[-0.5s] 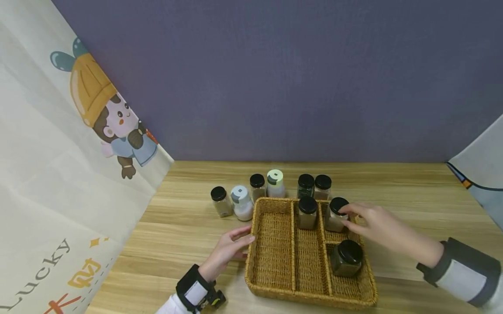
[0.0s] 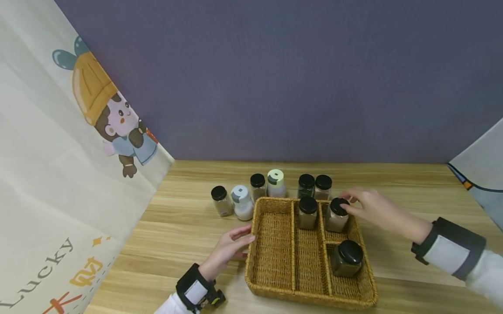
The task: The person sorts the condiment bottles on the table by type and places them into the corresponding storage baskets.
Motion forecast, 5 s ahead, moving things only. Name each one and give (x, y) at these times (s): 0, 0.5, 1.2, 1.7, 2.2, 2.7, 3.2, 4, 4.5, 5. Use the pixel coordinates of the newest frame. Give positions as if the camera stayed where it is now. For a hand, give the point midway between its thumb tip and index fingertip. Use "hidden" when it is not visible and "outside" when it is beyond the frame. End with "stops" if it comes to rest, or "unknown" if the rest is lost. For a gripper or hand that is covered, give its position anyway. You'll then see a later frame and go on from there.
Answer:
black-lidded jar of pale powder: (323, 187) (323, 187) (323, 187) (323, 187) (323, 187) (322, 187) (321, 188) (324, 186) (327, 182) (331, 177)
right hand: (344, 203) (338, 187) (329, 181) (325, 182) (321, 182) (321, 184) (320, 184) (324, 183) (328, 176) (332, 169)

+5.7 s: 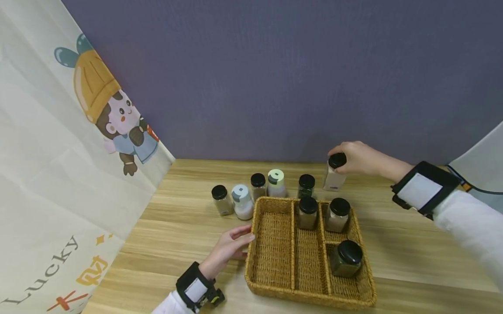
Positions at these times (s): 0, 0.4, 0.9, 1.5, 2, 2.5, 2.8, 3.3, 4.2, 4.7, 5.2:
black-lidded jar of pale powder: (336, 172) (339, 170) (343, 173) (346, 175) (347, 182) (347, 191) (348, 195) (348, 200) (348, 207) (347, 209) (346, 211)
left hand: (254, 234) (256, 232) (256, 230) (258, 224) stops
right hand: (335, 163) (338, 163) (343, 164) (346, 168) (348, 174) (348, 184) (348, 188) (348, 194) (348, 202) (346, 206) (345, 210)

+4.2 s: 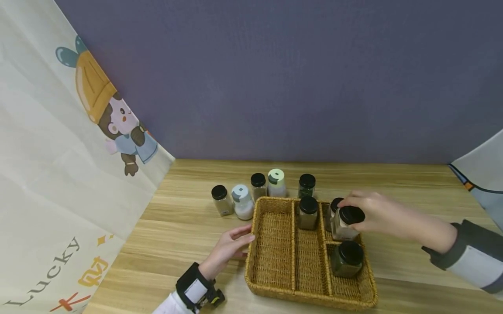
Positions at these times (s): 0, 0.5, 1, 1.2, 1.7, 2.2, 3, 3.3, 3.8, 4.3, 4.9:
right hand: (349, 218) (347, 222) (345, 226) (344, 227) (342, 229) (341, 231) (341, 233) (340, 234) (340, 233) (343, 227) (340, 217)

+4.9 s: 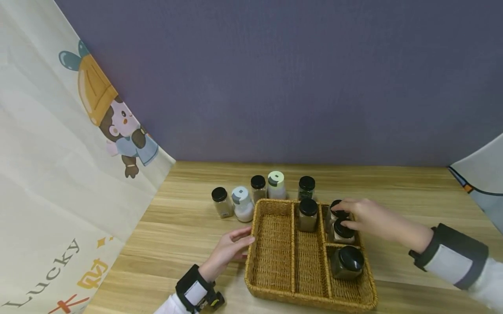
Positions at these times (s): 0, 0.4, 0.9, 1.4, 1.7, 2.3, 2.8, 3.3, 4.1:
right hand: (340, 219) (337, 209) (331, 197) (323, 185) (321, 182) (313, 179) (309, 172) (308, 178) unknown

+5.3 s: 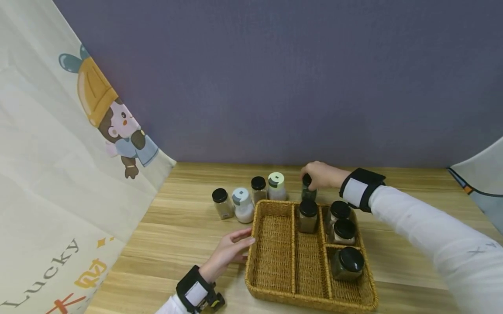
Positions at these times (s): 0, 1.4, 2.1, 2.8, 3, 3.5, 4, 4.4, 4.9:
black-lidded jar of green herbs: (309, 187) (319, 167) (319, 177) (325, 175) (325, 179) (324, 200) (327, 226) (329, 237) (331, 251)
left hand: (255, 236) (262, 225) (255, 234) (258, 229) (256, 230) (252, 238) (249, 246) stops
right hand: (308, 184) (319, 161) (319, 170) (325, 170) (325, 176) (323, 197) (327, 223) (329, 235) (333, 250)

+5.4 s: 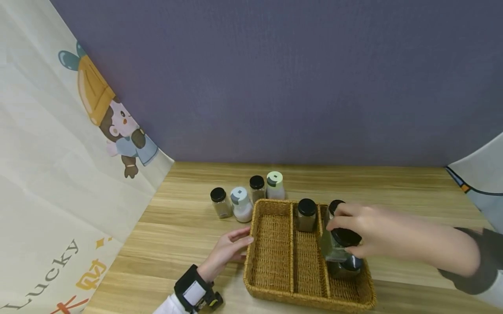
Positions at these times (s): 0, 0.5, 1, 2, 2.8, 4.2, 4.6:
black-lidded jar of green herbs: (339, 244) (343, 256) (345, 265) (349, 280) (351, 284) (349, 288) (348, 288)
right hand: (339, 243) (343, 257) (345, 265) (349, 284) (352, 289) (348, 297) (347, 297)

